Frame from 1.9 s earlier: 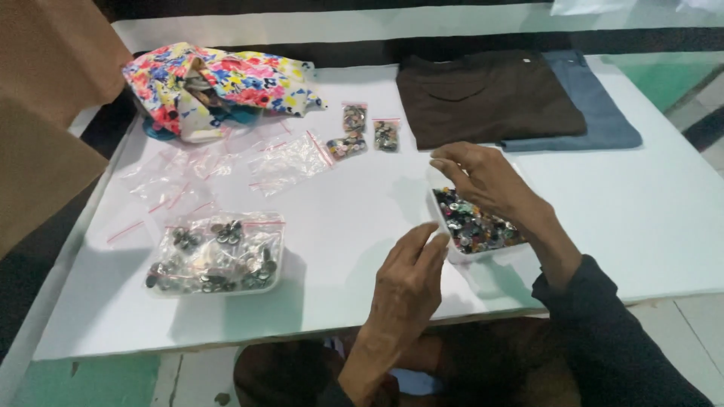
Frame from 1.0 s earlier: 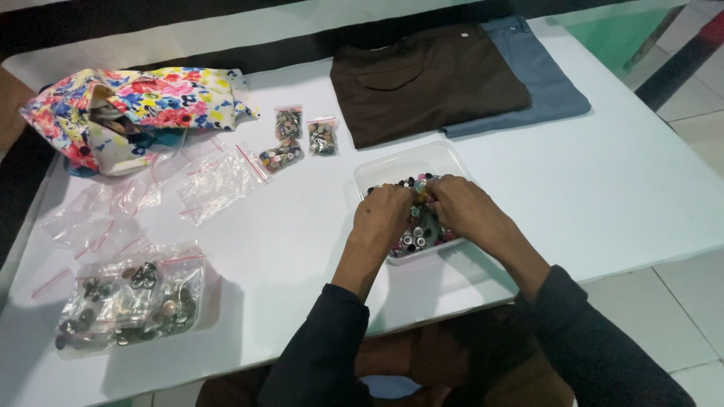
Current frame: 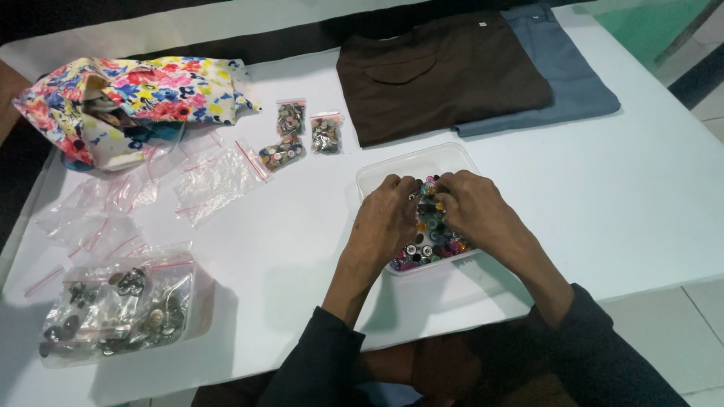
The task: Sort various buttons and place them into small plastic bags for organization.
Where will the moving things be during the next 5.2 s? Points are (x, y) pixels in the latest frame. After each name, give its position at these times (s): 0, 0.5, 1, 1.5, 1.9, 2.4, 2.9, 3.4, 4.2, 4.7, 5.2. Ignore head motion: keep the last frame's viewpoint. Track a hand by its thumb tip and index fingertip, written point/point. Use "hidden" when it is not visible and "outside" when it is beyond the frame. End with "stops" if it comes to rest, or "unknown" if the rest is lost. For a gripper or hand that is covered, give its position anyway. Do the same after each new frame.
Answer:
dark oval button: hidden hidden hidden hidden hidden hidden hidden (285, 243) (301, 247) stops
dark oval button: hidden hidden hidden hidden hidden hidden (415, 185) (289, 244) (311, 244) stops
left hand: (411, 207)/(417, 192) (399, 211)/(410, 199) (402, 203)/(411, 193) (412, 198)/(421, 190) (413, 193)/(415, 185) (406, 200)/(408, 189) (405, 192)/(414, 180) (286, 241)/(286, 233) (299, 250)/(305, 243) stops
right hand: (441, 196)/(438, 187) (434, 221)/(421, 209) (427, 211)/(419, 205) (432, 195)/(422, 187) (426, 194)/(414, 183) (423, 192)/(420, 182) (418, 188)/(419, 180) (296, 247)/(292, 244) (318, 245)/(316, 235) stops

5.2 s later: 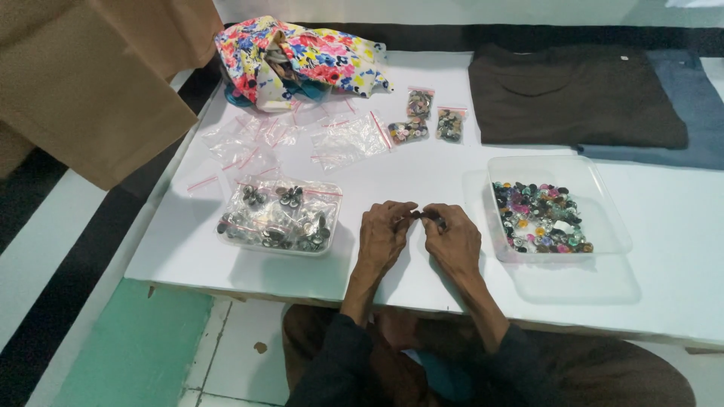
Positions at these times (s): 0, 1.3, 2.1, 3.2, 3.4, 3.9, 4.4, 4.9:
dark oval button: (415, 215) (425, 214) (452, 209) stops
dark oval button: (424, 215) (437, 215) (460, 210) stops
left hand: (408, 217)/(416, 207) (417, 220)/(422, 204) (522, 232)/(536, 216) (520, 221)/(541, 204) (540, 218)/(554, 202) (551, 213)/(557, 204) (542, 201)/(552, 193) (541, 214)/(549, 205)
right hand: (426, 220)/(426, 208) (431, 219)/(435, 206) (549, 229)/(539, 207) (563, 227)/(562, 227) (566, 211)/(555, 218) (562, 211)/(541, 213) (555, 233)/(547, 225) (563, 222)/(554, 218)

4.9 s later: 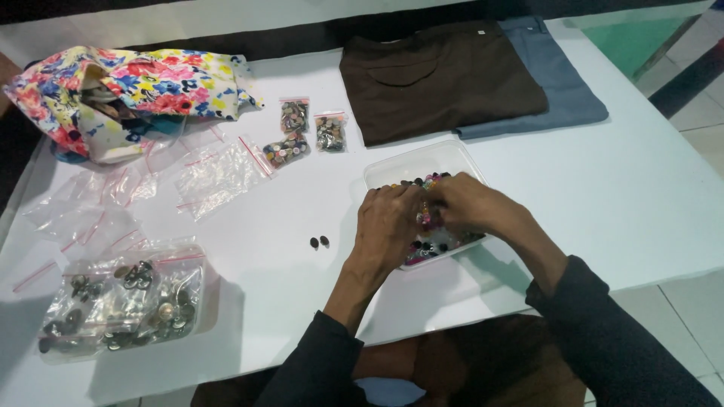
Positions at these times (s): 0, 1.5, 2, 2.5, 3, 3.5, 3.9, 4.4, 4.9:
left hand: (417, 212)/(422, 201) (422, 206)/(425, 195) (417, 203)/(424, 197) (416, 200)/(425, 194) (412, 201)/(421, 172) (421, 200)/(430, 192) (416, 194)/(421, 189) stops
right hand: (438, 214)/(432, 210) (434, 201)/(424, 195) (443, 190)/(432, 183) (440, 203)/(429, 192) (445, 195)/(435, 177) (436, 204)/(428, 191) (442, 203)/(431, 207) (435, 208)/(431, 207) (432, 188)/(422, 188)

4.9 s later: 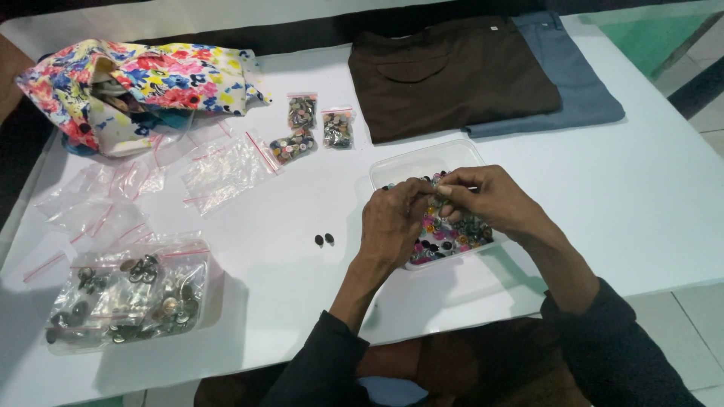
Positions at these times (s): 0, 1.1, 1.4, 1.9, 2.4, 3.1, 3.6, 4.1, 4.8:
dark oval button: hidden hidden hidden (327, 261) (326, 266) (329, 255) (333, 254) (346, 260) (346, 260)
dark oval button: hidden (435, 185) (430, 190) (333, 258) (340, 258) (340, 251) (344, 249) (353, 258) (353, 258)
left hand: (425, 198)/(433, 190) (427, 195)/(434, 190) (422, 196)/(426, 193) (324, 266)/(325, 261) (320, 267)/(324, 262) (328, 260)/(324, 252) (333, 259)/(328, 251) (338, 263)/(327, 254) (450, 224)/(445, 224)
right hand: (442, 191)/(432, 191) (444, 195)/(434, 184) (441, 192)/(432, 184) (345, 257)/(334, 252) (347, 255)/(345, 252) (345, 257)/(348, 242) (347, 254)/(353, 237) (352, 258)/(359, 241) (497, 231)/(490, 216)

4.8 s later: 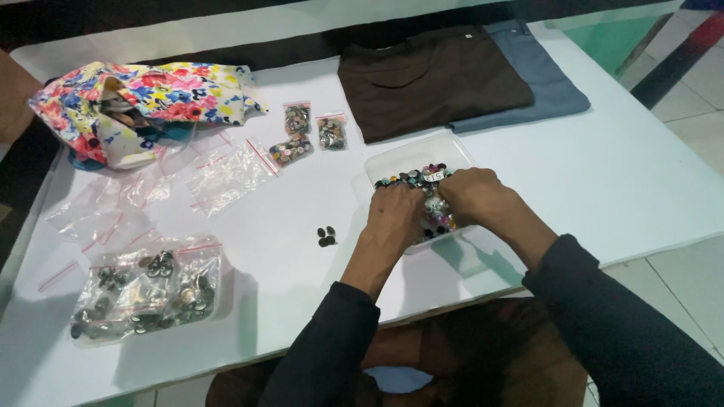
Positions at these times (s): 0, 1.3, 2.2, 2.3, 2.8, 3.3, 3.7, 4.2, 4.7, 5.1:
left hand: (419, 213)/(414, 213) (428, 203)/(432, 186) (423, 206)/(433, 197) (423, 206)/(433, 199) (423, 206)/(432, 200) (422, 207)/(431, 202) (421, 205)/(429, 203) (420, 201)/(426, 197) (424, 197)/(431, 189) (389, 198)/(390, 191)
right hand: (461, 216)/(455, 204) (446, 196)/(429, 183) (457, 200)/(455, 199) (454, 195)/(449, 194) (452, 189)/(443, 181) (448, 195)/(443, 192) (451, 182)/(435, 181) (449, 187)/(437, 184) (445, 187)/(437, 182) (410, 195)/(403, 182)

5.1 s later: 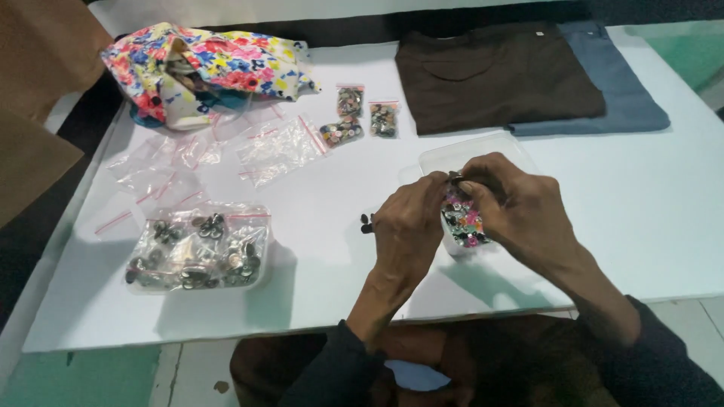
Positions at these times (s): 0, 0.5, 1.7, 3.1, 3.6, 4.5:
dark oval button: (455, 177) (385, 237) stops
left hand: (443, 185)/(446, 179) (366, 246)/(369, 241) (465, 210)/(472, 202) (504, 174)/(509, 163) (501, 171)/(510, 163) (487, 158)/(494, 149)
right hand: (467, 185)/(461, 171) (391, 240)/(388, 235) (519, 180)/(510, 173) (523, 168)/(513, 162) (519, 168)/(512, 166) (505, 184)/(495, 180)

